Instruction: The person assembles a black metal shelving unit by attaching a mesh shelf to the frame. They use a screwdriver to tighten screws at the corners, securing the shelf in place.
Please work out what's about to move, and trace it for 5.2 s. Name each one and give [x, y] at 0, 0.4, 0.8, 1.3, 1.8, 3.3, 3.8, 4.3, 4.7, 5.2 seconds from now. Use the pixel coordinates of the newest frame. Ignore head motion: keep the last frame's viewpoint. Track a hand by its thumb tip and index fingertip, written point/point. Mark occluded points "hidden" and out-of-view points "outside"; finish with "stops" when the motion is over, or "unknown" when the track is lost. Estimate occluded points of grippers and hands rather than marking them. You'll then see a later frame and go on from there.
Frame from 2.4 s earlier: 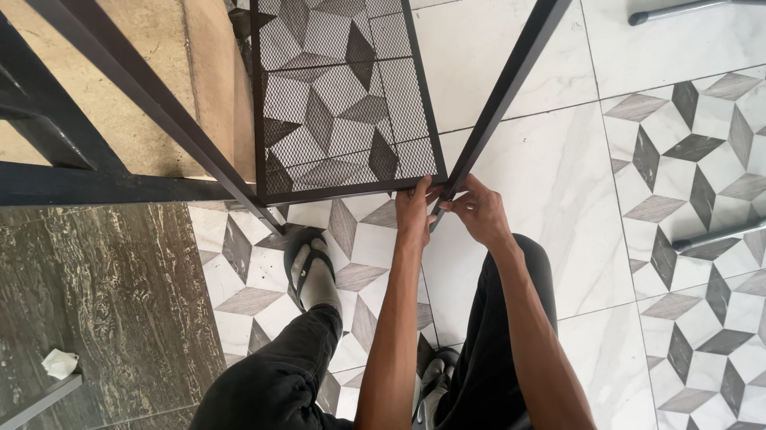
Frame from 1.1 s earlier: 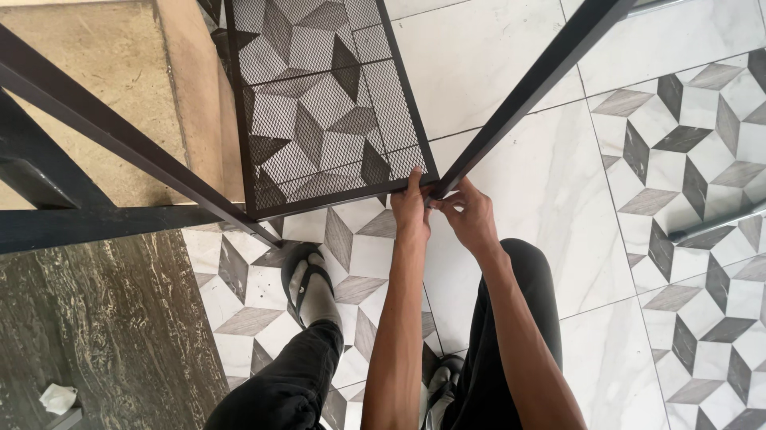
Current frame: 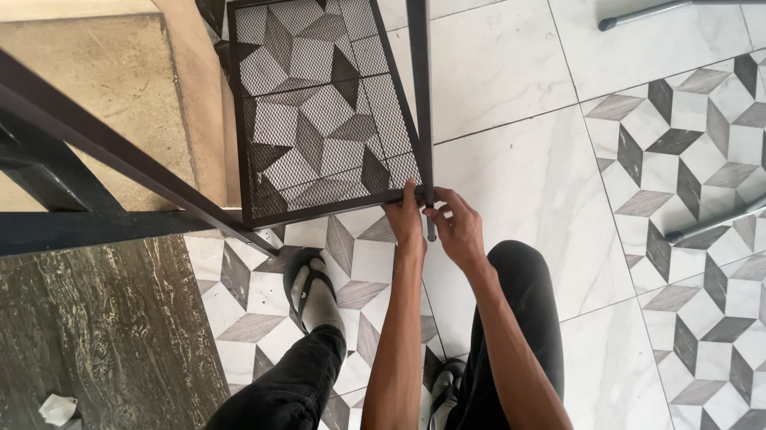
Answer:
black metal frame post: [421, 96] [524, 103] [544, 106] [508, 108] [471, 99] [520, 100] [497, 99] [476, 101] [475, 100] [469, 98]
left hand: [411, 180]/[415, 187] [405, 185]/[417, 195] [406, 186]/[416, 194] [410, 186]/[410, 185] [422, 204]/[417, 193] [426, 204]/[416, 207] [423, 206]/[406, 218] stops
right hand: [433, 209]/[431, 192] [435, 209]/[435, 194] [435, 213]/[433, 197] [437, 210]/[433, 193] [434, 204]/[429, 187] [424, 208]/[437, 204] [423, 207]/[434, 204] [430, 197]/[435, 209] [430, 197]/[436, 206] [430, 195]/[438, 202]

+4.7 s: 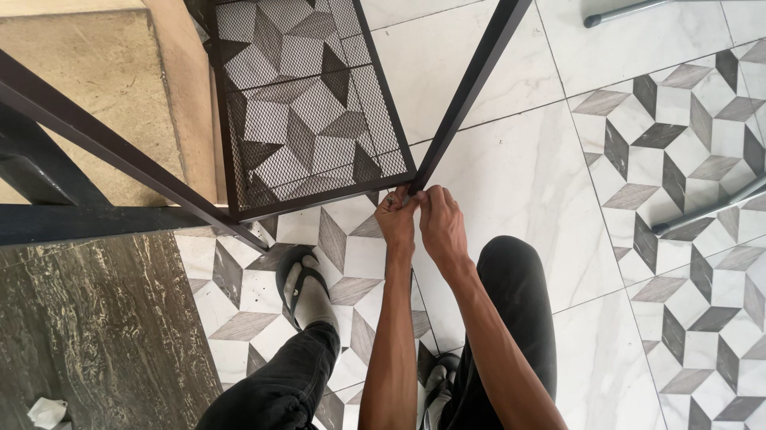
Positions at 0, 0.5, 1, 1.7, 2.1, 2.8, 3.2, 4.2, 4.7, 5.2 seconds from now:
black metal frame post: [464, 93] [458, 91] [455, 91] [451, 94] [444, 93] [442, 95] [444, 94] [437, 101] [401, 100] [368, 105]
small silver screwdriver tool: hidden hidden hidden hidden hidden hidden hidden [446, 207] [436, 206] [425, 206]
left hand: [417, 195]/[401, 210] [417, 196]/[400, 209] [417, 195]/[402, 209] [416, 195]/[402, 209] [416, 194]/[403, 207] [416, 196]/[402, 211] [417, 196]/[404, 210] [424, 194]/[398, 178] [426, 194]/[406, 176] [425, 196]/[407, 178]
right hand: [421, 191]/[428, 200] [422, 189]/[429, 196] [420, 192]/[429, 196] [417, 197]/[431, 195] [416, 196]/[430, 194] [415, 197]/[430, 198] [417, 196]/[427, 195] [454, 217]/[452, 210] [443, 220]/[431, 221] [427, 212]/[434, 229]

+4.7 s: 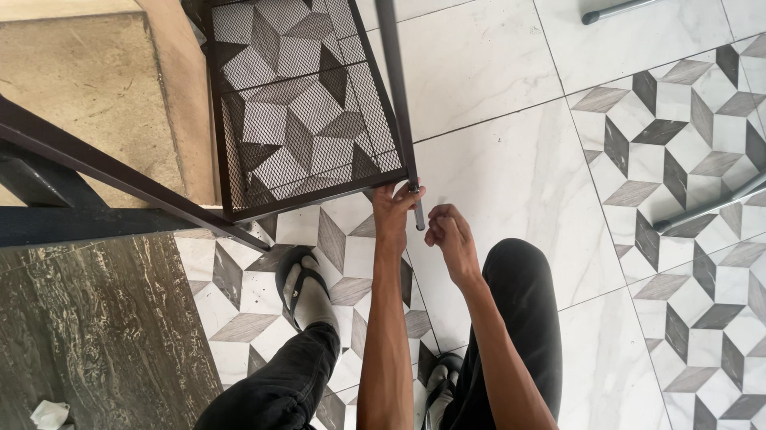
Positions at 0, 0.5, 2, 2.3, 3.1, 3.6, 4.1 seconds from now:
black metal frame post: [399, 96] [366, 102] [411, 98] [415, 92] [414, 95] [425, 95] [426, 94]
small silver screwdriver tool: [435, 201] [424, 201] [417, 198] stops
right hand: [442, 215]/[430, 216] [426, 207]/[433, 223] [427, 194]/[419, 213] [428, 200]/[423, 210] [426, 196]/[419, 211] [416, 205]/[425, 210] [419, 202]/[421, 220]

